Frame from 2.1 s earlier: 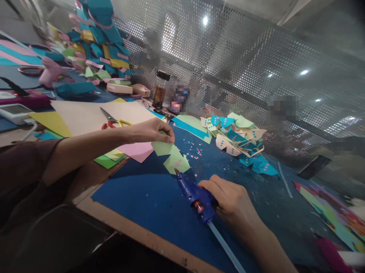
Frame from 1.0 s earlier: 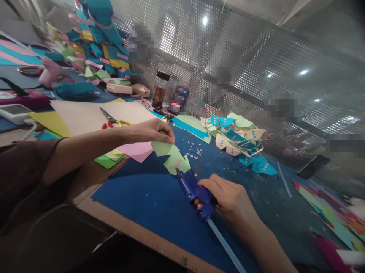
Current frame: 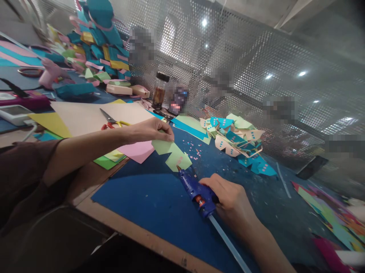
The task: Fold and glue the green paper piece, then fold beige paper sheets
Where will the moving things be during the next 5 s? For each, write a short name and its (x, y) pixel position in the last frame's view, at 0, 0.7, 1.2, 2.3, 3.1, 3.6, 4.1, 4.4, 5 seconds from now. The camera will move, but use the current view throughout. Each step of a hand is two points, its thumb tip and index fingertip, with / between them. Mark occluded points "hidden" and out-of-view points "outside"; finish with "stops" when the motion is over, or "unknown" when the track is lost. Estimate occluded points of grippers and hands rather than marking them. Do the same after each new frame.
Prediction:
light green notched paper piece: (173, 152) (173, 152) (173, 151) (176, 149) (186, 166) (192, 163) (192, 158) (188, 156) (193, 156)
blue hot glue gun: (198, 193) (196, 194) (199, 193) (215, 173) (218, 165) (226, 161) (234, 160) (209, 171) (203, 174)
left hand: (174, 141)/(171, 143) (175, 141)/(171, 144) (175, 141)/(171, 142) (177, 139)/(173, 141) (187, 154)/(183, 156) (183, 149)/(181, 150) (182, 147)/(177, 150) stops
right hand: (203, 190)/(199, 186) (202, 190)/(198, 187) (202, 190)/(200, 185) (209, 177)/(209, 177) (208, 169)/(207, 168) (216, 165)/(214, 168) (221, 164)/(219, 165) (203, 176)/(206, 183) (201, 180)/(203, 184)

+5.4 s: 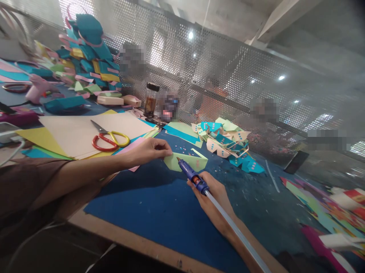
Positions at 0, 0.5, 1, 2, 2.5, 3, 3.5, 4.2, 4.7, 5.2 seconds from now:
light green notched paper piece: (185, 160) (185, 160) (185, 160) (180, 140) (181, 143) stops
blue hot glue gun: (194, 177) (193, 177) (193, 177) (216, 165) (218, 183) (215, 183) (213, 183) (214, 183) (212, 184) (216, 181)
left hand: (175, 154)/(170, 157) (174, 154)/(170, 158) (174, 154)/(170, 157) (167, 138)/(164, 141) (168, 141)/(165, 143) stops
right hand: (192, 182)/(195, 186) (195, 184)/(197, 187) (195, 184)/(199, 187) (206, 174)/(208, 180) (214, 195)/(215, 198) (211, 195)/(214, 200) (211, 194)/(213, 200) (209, 193)/(212, 197) (210, 194)/(210, 197) (211, 191)/(212, 194)

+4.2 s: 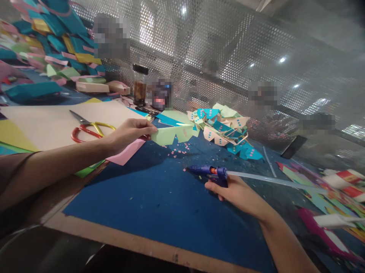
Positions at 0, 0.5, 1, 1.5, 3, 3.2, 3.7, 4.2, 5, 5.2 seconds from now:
light green notched paper piece: (174, 133) (174, 133) (174, 133) (176, 143) (178, 149) stops
blue hot glue gun: (210, 173) (209, 174) (213, 171) (213, 164) (187, 171) stops
left hand: (160, 131)/(156, 134) (159, 131)/(156, 134) (159, 131)/(156, 134) (161, 138)/(160, 142) (165, 144)/(163, 149) (165, 144)/(163, 149) (165, 144)/(163, 148) stops
right hand: (205, 184)/(208, 187) (206, 184)/(206, 187) (207, 182)/(209, 184) (201, 175)/(203, 178) (195, 176)/(189, 174) (194, 175)/(190, 174) (195, 176)/(190, 175) (194, 177)/(191, 175) (189, 177)/(192, 177) (191, 178)/(192, 177)

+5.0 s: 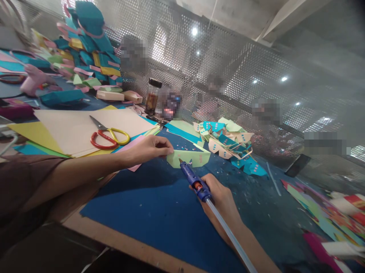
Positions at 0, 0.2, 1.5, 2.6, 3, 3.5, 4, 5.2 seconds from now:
light green notched paper piece: (188, 157) (188, 157) (188, 157) (179, 136) (178, 136) (177, 138) (177, 138) (185, 147)
blue hot glue gun: (196, 182) (196, 182) (196, 181) (212, 161) (217, 164) (214, 165) (212, 165) (199, 176)
left hand: (175, 151)/(172, 155) (175, 151)/(171, 155) (174, 152)/(171, 155) (167, 135)/(164, 140) (165, 135)/(162, 140) (164, 137)/(160, 142) (164, 137)/(161, 141) (172, 145)/(169, 149)
right hand: (197, 188)/(199, 188) (198, 189)/(199, 189) (198, 188)/(202, 190) (205, 169)/(206, 175) (209, 168)/(211, 177) (208, 170)/(209, 173) (207, 170)/(207, 171) (194, 181)/(199, 186)

